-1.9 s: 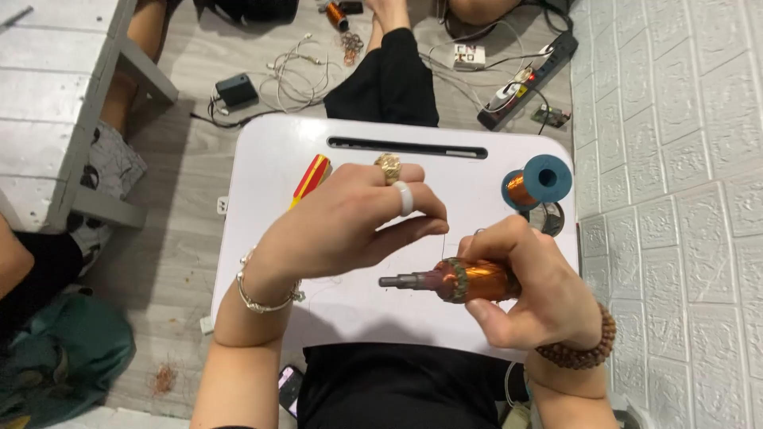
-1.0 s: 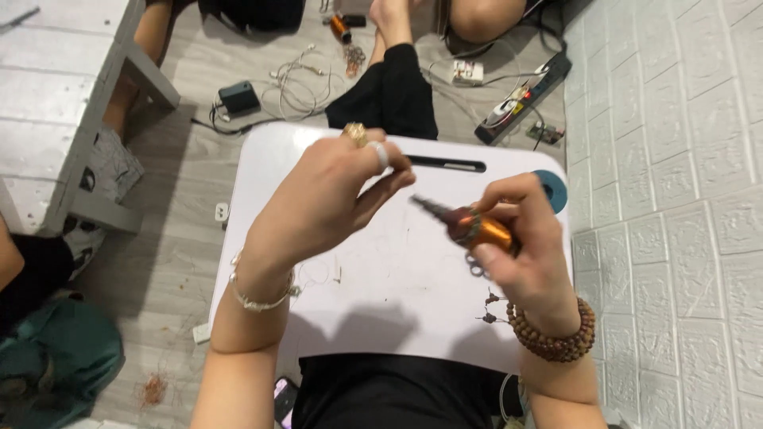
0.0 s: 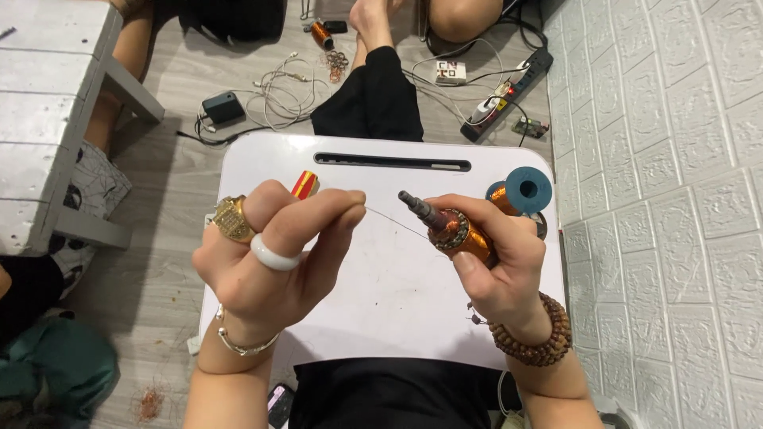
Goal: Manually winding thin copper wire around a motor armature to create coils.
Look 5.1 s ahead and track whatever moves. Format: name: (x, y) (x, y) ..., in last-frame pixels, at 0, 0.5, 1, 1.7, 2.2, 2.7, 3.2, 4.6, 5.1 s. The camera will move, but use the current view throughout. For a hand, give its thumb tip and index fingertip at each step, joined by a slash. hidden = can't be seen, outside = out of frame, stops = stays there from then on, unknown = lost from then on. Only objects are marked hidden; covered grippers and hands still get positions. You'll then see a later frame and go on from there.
copper-wound motor armature: (455, 234) (451, 235) (477, 216) (477, 213) (452, 215) (448, 217) (457, 224) (497, 235) (505, 243)
thin copper wire strand: (389, 218) (396, 239) (434, 271) (421, 230) (450, 220) (444, 220) (455, 238) (477, 257) (475, 251)
left hand: (355, 193)/(352, 197) (364, 221)/(357, 228) (400, 276)/(399, 282) (431, 251)/(417, 206) (431, 220)/(439, 209) (425, 224)/(434, 210) (429, 242)/(444, 229) (457, 266)/(465, 253) (454, 262)/(458, 251)
right hand: (458, 259)/(435, 205) (453, 259)/(431, 207) (484, 238)/(456, 200) (484, 230)/(453, 194) (466, 246)/(427, 181) (455, 250)/(431, 185) (454, 248)/(442, 199) (508, 255)/(474, 207) (520, 267)/(483, 220)

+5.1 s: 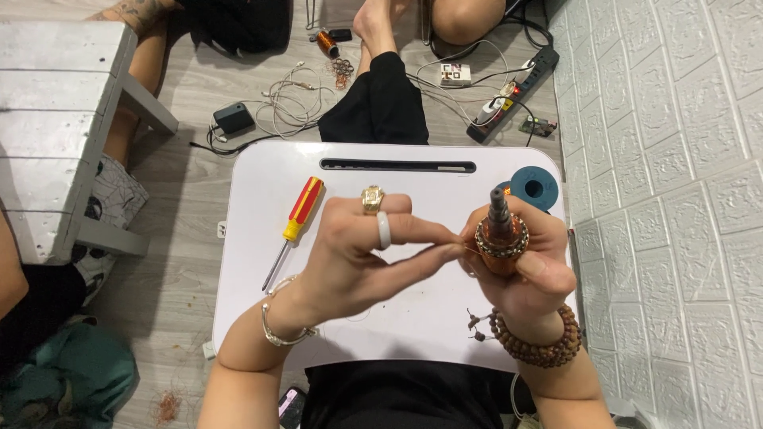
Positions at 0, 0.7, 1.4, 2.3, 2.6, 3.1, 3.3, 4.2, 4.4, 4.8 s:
copper-wound motor armature: (502, 240) (453, 271) (453, 244) (486, 228) (495, 228) (504, 228) (506, 229) (464, 286) (450, 281) (448, 276)
thin copper wire strand: (470, 248) (442, 239) (454, 250) (472, 254) (476, 250) (479, 240) (477, 240) (437, 250) stops
left hand: (450, 260)/(452, 248) (423, 220)/(427, 222) (428, 260)/(446, 246) (446, 264)/(467, 257) (456, 261)/(466, 254) (457, 253)/(466, 239) (459, 249)/(465, 238) (430, 242)/(425, 234) (425, 239)/(423, 232) (424, 250)/(419, 240)
right hand: (518, 263)/(479, 217) (452, 292)/(447, 258) (434, 256)/(451, 229) (472, 252)/(480, 206) (490, 255)/(484, 208) (510, 249)/(484, 217) (518, 250)/(484, 219) (473, 316)/(451, 269) (455, 308)/(443, 266) (446, 298)/(436, 258)

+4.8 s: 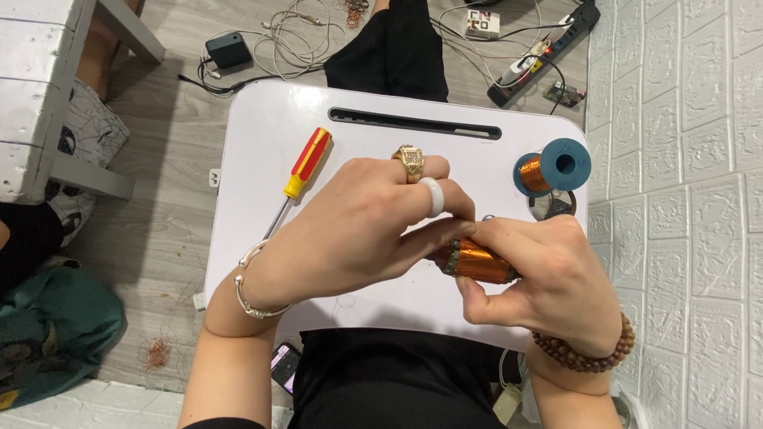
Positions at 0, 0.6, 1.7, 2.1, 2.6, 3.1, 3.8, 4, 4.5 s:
copper-wound motor armature: (472, 260) (473, 258) (490, 233) (487, 228) (524, 221) (541, 211) (543, 219) (552, 220) (550, 231)
thin copper wire strand: (470, 235) (475, 241) (488, 249) (502, 263) (510, 246) (517, 244) (519, 229) (520, 231) (512, 224)
left hand: (457, 231)/(455, 221) (455, 240)/(458, 235) (466, 247)/(478, 237) (477, 264)/(493, 255) (477, 252)/(492, 251) (493, 249)/(501, 246) (497, 234)/(502, 227) (497, 239)/(504, 228) (492, 227)/(489, 224)
right hand: (466, 283)/(461, 240) (462, 278)/(466, 256) (464, 244)/(492, 209) (444, 237)/(492, 205) (495, 234)/(528, 194) (534, 237)/(521, 194) (558, 244)/(512, 213) (580, 232)/(512, 217) (601, 225)/(509, 232)

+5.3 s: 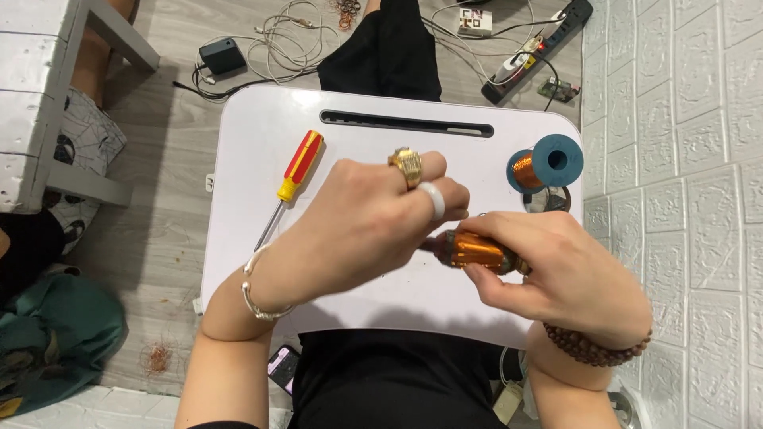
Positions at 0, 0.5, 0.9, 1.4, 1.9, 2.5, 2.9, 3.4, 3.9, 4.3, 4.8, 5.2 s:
copper-wound motor armature: (470, 250) (486, 218) (497, 217) (527, 193) (528, 201) (533, 205) (534, 215) (537, 217) (477, 283) (482, 231) (494, 216) (506, 203)
thin copper wire strand: (464, 224) (485, 233) (490, 237) (505, 225) (506, 219) (503, 216) (505, 220) (508, 220) (464, 249) (468, 217) (482, 221) (490, 209)
left hand: (439, 208)/(445, 205) (460, 247)/(479, 220) (457, 246)/(481, 231) (479, 233)/(489, 224) (485, 233)/(486, 223) (483, 226)/(486, 217) (488, 232)/(489, 222) (485, 232)/(489, 223) (448, 238)/(450, 230) (446, 218)/(456, 203) (458, 227)/(476, 212) (463, 214)/(480, 208)
right hand: (474, 276)/(463, 245) (480, 248)/(485, 196) (480, 237)/(499, 188) (538, 210)/(529, 165) (559, 208)/(506, 178) (575, 192)/(493, 191) (566, 224)/(521, 184) (581, 204)/(509, 173) (481, 315)/(481, 269) (465, 250)/(489, 211) (472, 235)/(517, 202) (483, 226)/(530, 187)

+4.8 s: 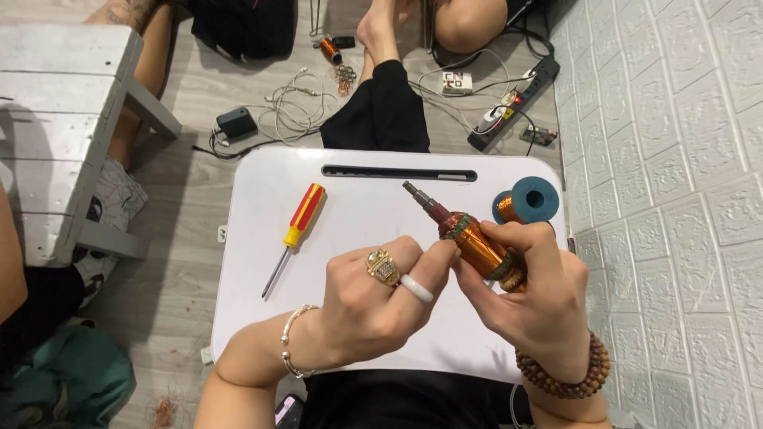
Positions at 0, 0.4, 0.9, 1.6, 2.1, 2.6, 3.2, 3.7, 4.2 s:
copper-wound motor armature: (472, 243) (480, 231) (515, 180) (493, 180) (490, 183) (480, 182) (448, 239) (462, 220) (474, 240)
thin copper wire strand: (458, 247) (464, 236) (479, 207) (453, 198) (455, 194) (447, 175) (437, 208) (448, 233) (456, 275)
left hand: (439, 253)/(451, 238) (442, 242)/(455, 235) (462, 218)/(464, 206) (432, 212)/(431, 212) (434, 195)/(434, 199) (433, 173)/(432, 174) (430, 185)/(435, 184) (436, 231)/(443, 234) (434, 269)/(438, 272)
right hand: (454, 261)/(490, 229) (462, 252)/(498, 216) (510, 198)/(545, 166) (497, 200)/(515, 165) (523, 177)/(485, 158) (511, 173)/(461, 165) (442, 254)/(443, 227) (447, 239)/(468, 208) (453, 261)/(494, 227)

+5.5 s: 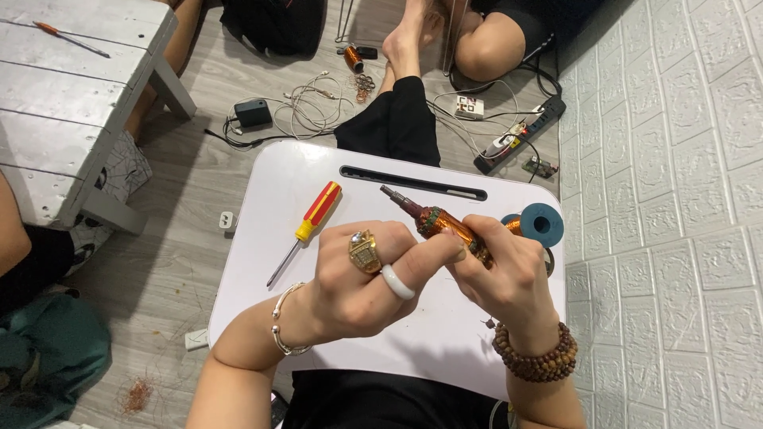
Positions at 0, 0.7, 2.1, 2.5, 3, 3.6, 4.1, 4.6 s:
copper-wound motor armature: (446, 229) (518, 222) (518, 243) (527, 244) (527, 247) (531, 247) (532, 249) (520, 245)
thin copper wire strand: (461, 244) (489, 249) (493, 231) (496, 236) (493, 241) (501, 244) (503, 247) (499, 238)
left hand: (439, 240)/(455, 235) (464, 261)/(472, 257) (480, 228)/(484, 234) (482, 231)/(486, 237) (480, 237)/(482, 240) (484, 242)/(491, 245) (487, 243)/(494, 246) (484, 233)/(488, 235)
right hand: (441, 245)/(443, 246) (497, 242)/(547, 234) (545, 255)/(482, 244) (552, 260)/(488, 247) (551, 271)/(490, 258) (552, 276)/(501, 267) (548, 278)/(505, 251) (535, 275)/(502, 232)

